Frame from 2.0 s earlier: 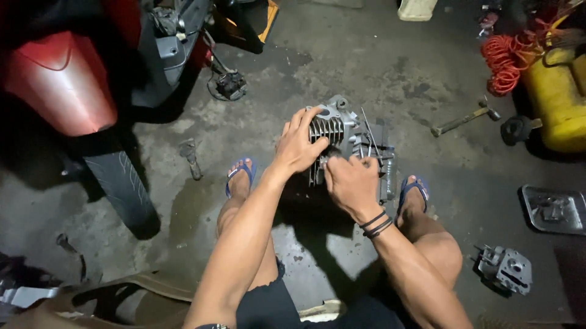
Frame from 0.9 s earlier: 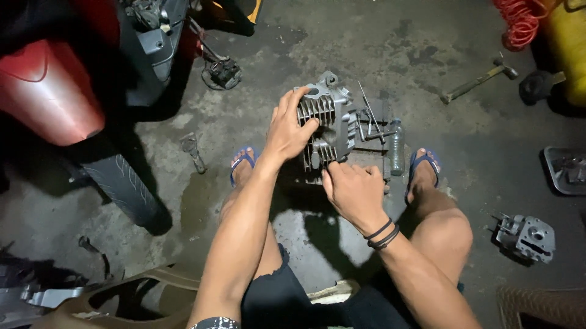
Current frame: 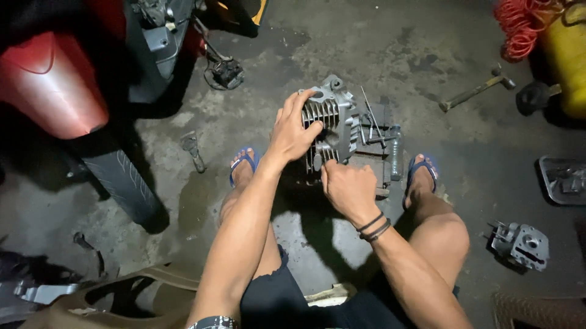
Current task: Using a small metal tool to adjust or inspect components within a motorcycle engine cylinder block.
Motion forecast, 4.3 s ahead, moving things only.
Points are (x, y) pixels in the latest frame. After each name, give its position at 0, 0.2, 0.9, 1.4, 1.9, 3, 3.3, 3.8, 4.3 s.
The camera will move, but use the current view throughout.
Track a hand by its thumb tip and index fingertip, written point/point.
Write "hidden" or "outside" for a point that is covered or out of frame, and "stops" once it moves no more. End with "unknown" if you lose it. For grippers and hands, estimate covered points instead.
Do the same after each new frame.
left hand: (320, 128)/(314, 94) (320, 128)/(312, 94) (320, 128)/(312, 94) (319, 129)/(312, 93) (318, 128)/(312, 94) (318, 122)/(310, 90) (317, 116)/(310, 87) stops
right hand: (326, 167)/(334, 177) (326, 167)/(334, 177) (327, 169)/(334, 177) (327, 167)/(334, 180) (327, 165)/(334, 175) (362, 165)/(368, 170) (364, 166)/(358, 160) (365, 164)/(362, 158) (367, 165)/(365, 159)

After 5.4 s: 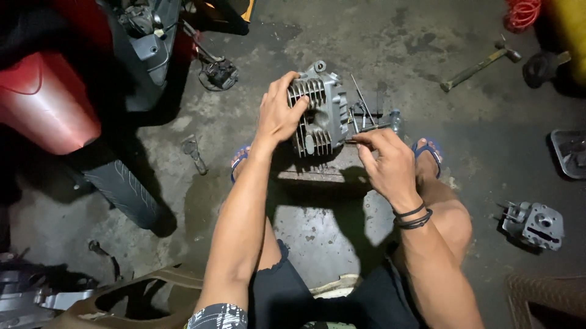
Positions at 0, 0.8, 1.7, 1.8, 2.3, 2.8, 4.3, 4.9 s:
small thin metal tool: (350, 142) (327, 136) (316, 137) (316, 138) (315, 139) (314, 143) (316, 137) (315, 137)
left hand: (307, 103)/(297, 76) (310, 113)/(299, 81) stops
right hand: (361, 145)/(355, 138) (337, 140)/(333, 135) (322, 142)/(318, 136) (321, 144)/(317, 138) (321, 146)/(321, 141) (316, 145)/(322, 145) (319, 141)/(321, 139) (318, 140)/(319, 139)

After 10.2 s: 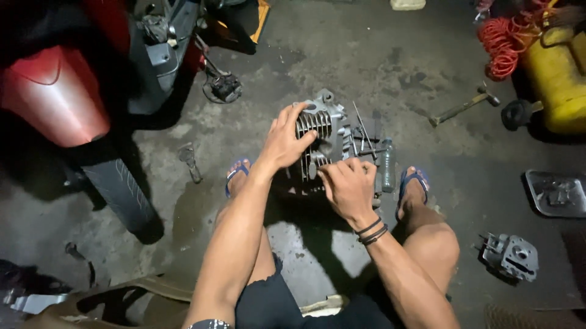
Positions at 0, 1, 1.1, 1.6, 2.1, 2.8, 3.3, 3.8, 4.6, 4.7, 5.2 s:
small thin metal tool: (318, 168) (316, 161) (316, 162) (360, 151) (365, 157) (350, 169) (347, 169) (343, 161) (335, 161) (331, 161) (325, 156)
left hand: (315, 138)/(306, 107) (316, 135)/(307, 105) (316, 136)/(306, 107) (314, 136)/(305, 106) (313, 133)/(308, 107) (315, 120)/(305, 101) (314, 120)/(299, 103) (315, 132)/(307, 107) (315, 144)/(307, 113) stops
right hand: (321, 171)/(322, 169) (320, 163)/(323, 162) (318, 163)/(323, 164) (369, 152)/(370, 150) (374, 158)/(375, 155) (356, 168)/(359, 166) (353, 168)/(357, 168) (352, 168)/(351, 162) (342, 163)/(341, 156) (340, 162)/(337, 157) (332, 163)/(330, 156)

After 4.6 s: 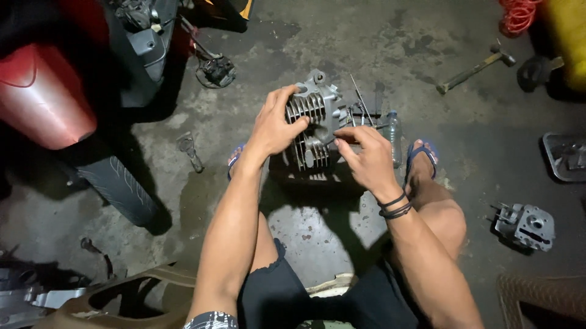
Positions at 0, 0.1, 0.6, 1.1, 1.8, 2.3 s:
small thin metal tool: (330, 140) (325, 140) (319, 136) (322, 136) (333, 157) (335, 161)
right hand: (338, 141)/(335, 134) (335, 140)/(331, 135) (327, 142)/(324, 135) (332, 143)/(330, 137) (344, 148)/(341, 141) (347, 152)/(344, 144)

